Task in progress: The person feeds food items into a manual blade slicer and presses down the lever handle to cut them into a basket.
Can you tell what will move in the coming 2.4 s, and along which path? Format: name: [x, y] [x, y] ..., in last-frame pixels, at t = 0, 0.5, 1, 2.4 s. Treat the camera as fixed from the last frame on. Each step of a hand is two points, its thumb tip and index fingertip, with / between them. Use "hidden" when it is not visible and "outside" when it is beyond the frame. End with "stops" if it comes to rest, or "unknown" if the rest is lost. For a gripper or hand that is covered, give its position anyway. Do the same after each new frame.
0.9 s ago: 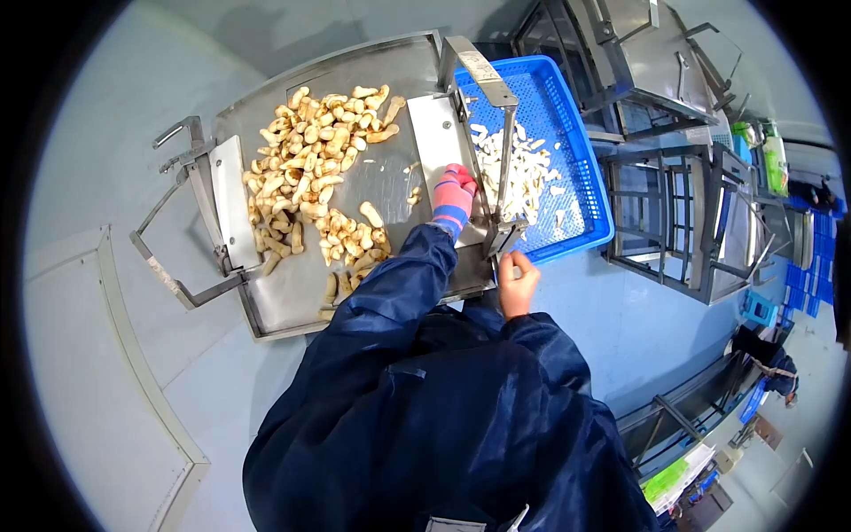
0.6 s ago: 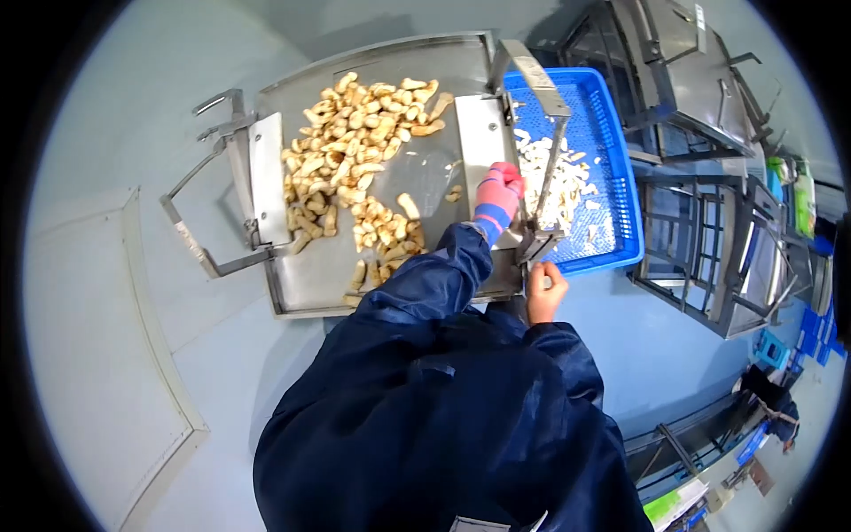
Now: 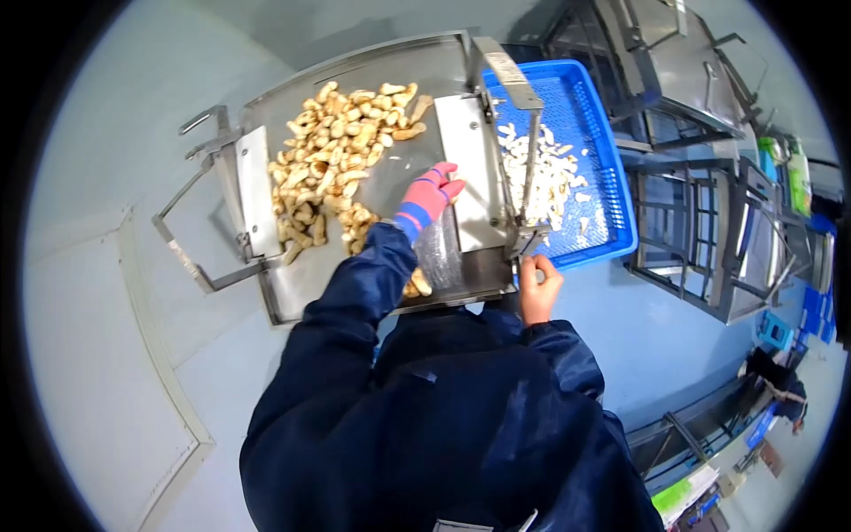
pale yellow root piece: [452, 196] [489, 188] [494, 189] hidden
left hand: [456, 185]/[451, 177] [493, 191]/[488, 169] [498, 189]/[492, 171] [502, 175]/[499, 167]

